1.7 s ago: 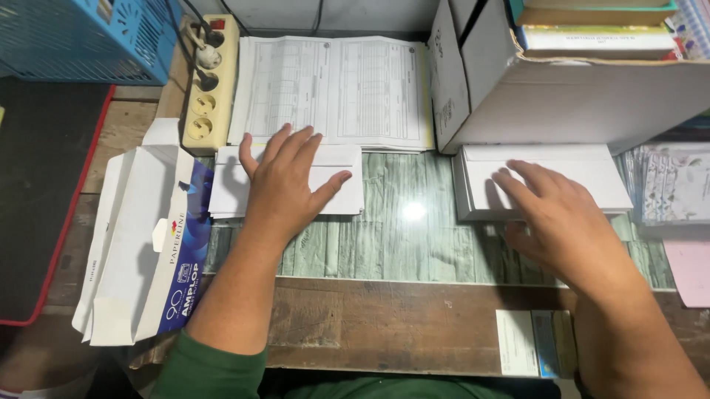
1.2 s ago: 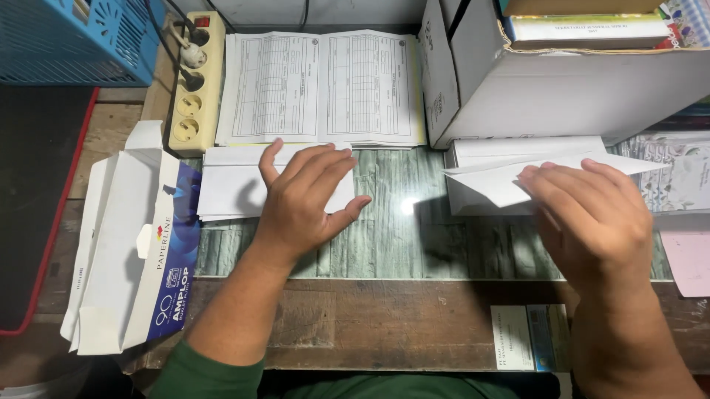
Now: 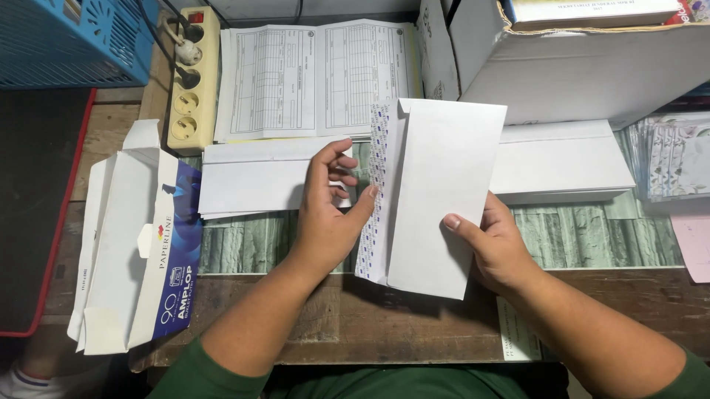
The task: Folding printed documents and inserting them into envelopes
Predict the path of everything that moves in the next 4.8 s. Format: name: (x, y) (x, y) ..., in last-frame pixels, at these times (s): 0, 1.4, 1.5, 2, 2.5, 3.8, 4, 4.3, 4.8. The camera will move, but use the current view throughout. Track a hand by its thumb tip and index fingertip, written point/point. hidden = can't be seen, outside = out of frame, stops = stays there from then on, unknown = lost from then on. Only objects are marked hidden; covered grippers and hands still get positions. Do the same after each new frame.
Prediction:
white envelope: (439, 197) (437, 203) (437, 203) (480, 175) (462, 174) (407, 198) (394, 212) (395, 217) (361, 191)
printed grid form sheet: hidden hidden hidden (380, 179) (401, 230) (431, 273) (433, 293) (445, 294) (455, 288)
left hand: (371, 192)/(346, 146) (394, 222)/(380, 192) (395, 224)/(380, 193) (348, 171)/(363, 170) (379, 199)/(400, 212) (411, 246)/(381, 205) (418, 271)/(389, 205) (427, 278)/(396, 207) (364, 254)/(381, 162)
right hand: (445, 213)/(449, 203) (437, 233)/(438, 215) (438, 234)/(439, 216) (482, 190)/(482, 180) (460, 200)/(461, 166) (491, 212)/(479, 205) (481, 229)/(470, 225) (485, 237)/(472, 233) (472, 222)/(467, 218)

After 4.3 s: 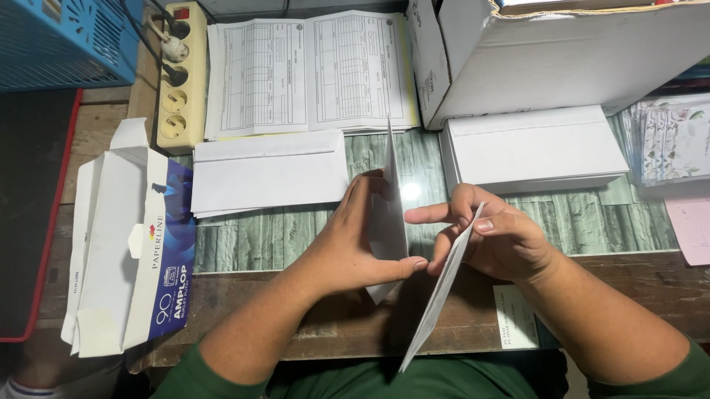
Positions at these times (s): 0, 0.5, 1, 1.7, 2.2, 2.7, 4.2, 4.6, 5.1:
white envelope: (388, 211) (352, 185) (127, 113) (276, 177) (275, 177) (278, 178) (268, 176) stops
left hand: (422, 271)/(389, 200) (356, 248)/(372, 155) (177, 139)/(156, 106) (296, 228)/(275, 195) (278, 237)/(245, 140) (266, 235)/(245, 142) (309, 221)/(277, 126) (312, 217)/(284, 129) (315, 214)/(292, 135)
right hand: (479, 228)/(466, 224) (466, 213)/(462, 209) (468, 205)/(459, 201) (455, 205)/(455, 202) (409, 225)/(398, 199) (320, 225)/(296, 157) (323, 201)/(309, 127) (364, 169)/(358, 170) (355, 175)/(350, 171)

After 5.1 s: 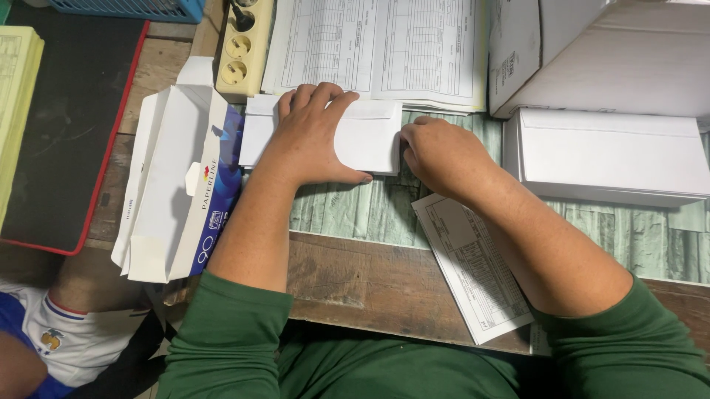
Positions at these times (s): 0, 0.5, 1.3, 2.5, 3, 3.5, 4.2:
printed grid form sheet: (472, 267) (472, 267) (472, 267) (472, 267) (479, 292) (453, 194) (431, 164)
left hand: (365, 184)/(355, 98) (366, 183)/(355, 100) (364, 183)/(355, 100) (378, 183)/(365, 85) (425, 185)/(434, 134) (449, 199)/(452, 182) (444, 173)/(425, 151)
right hand: (413, 150)/(407, 145) (416, 144)/(412, 146) (421, 149)/(412, 136) (465, 250)/(441, 195) (475, 234)/(459, 217) (504, 146)/(524, 93) (459, 170)/(468, 131)

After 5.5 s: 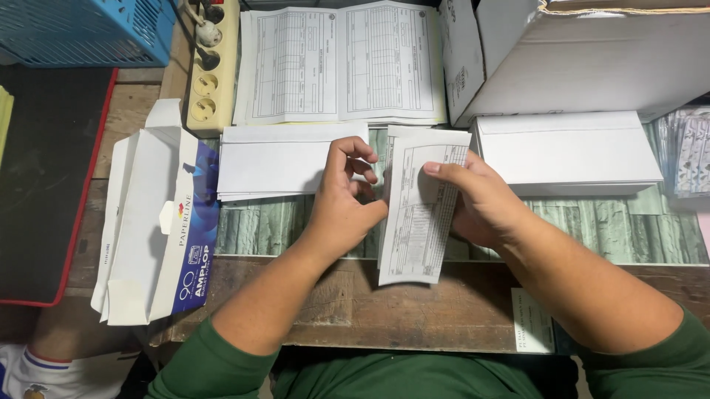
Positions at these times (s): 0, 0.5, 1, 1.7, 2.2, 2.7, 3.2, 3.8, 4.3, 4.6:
printed grid form sheet: (422, 206) (418, 212) (402, 197) (396, 186) (407, 172) (433, 163) (415, 286) (428, 310) (426, 304) (423, 298)
left hand: (383, 202)/(368, 156) (396, 198)/(400, 197) (392, 180)/(398, 181) (364, 184)/(360, 156) (383, 187)/(381, 165) (335, 188)/(306, 142) (352, 280)/(301, 211) (397, 325)/(373, 247) (420, 330)/(380, 237) (427, 332)/(386, 241)
right hand: (427, 170)/(420, 154) (441, 147)/(412, 161) (470, 147)/(440, 128) (434, 180)/(424, 155) (430, 172)/(435, 143) (558, 162)/(568, 133) (504, 287)/(518, 207) (512, 310)/(535, 233) (496, 301)/(490, 216) (481, 301)/(489, 222)

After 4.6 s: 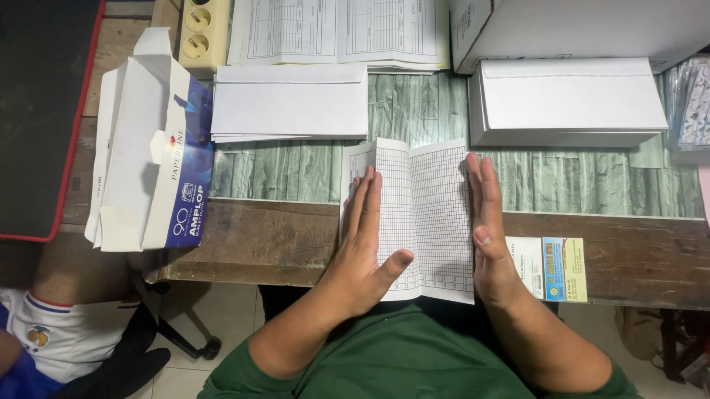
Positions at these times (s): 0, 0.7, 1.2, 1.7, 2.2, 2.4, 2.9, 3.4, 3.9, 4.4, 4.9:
left hand: (416, 258)/(379, 177) (415, 262)/(379, 190) (409, 261)/(373, 193) (391, 252)/(390, 187) (440, 274)/(438, 198) (432, 273)/(431, 198) (386, 244)/(369, 169) (374, 245)/(368, 166) (368, 247)/(377, 166) (376, 251)/(369, 156) (377, 252)/(364, 154)
right hand: (471, 232)/(484, 158) (429, 256)/(448, 184) (431, 253)/(448, 193) (455, 226)/(460, 178) (445, 238)/(462, 183) (440, 243)/(458, 184) (460, 246)/(475, 188) (447, 235)/(453, 184) (393, 237)/(381, 227) (403, 211)/(380, 193) (402, 202)/(374, 181)

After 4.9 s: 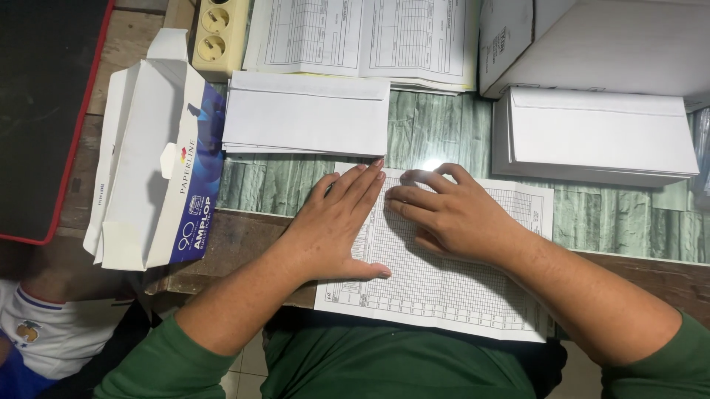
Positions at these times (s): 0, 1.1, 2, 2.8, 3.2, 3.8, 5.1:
left hand: (389, 279)/(382, 177) (367, 321)/(370, 303) (362, 314)/(368, 309) (430, 279)/(407, 214) (427, 301)/(395, 220) (398, 361)/(380, 270) (439, 293)/(469, 234)
right hand: (418, 228)/(390, 205) (412, 220)/(388, 197) (414, 229)/(385, 198) (424, 202)/(393, 179) (421, 212)/(391, 179) (421, 213)/(391, 180) (485, 295)/(486, 239)

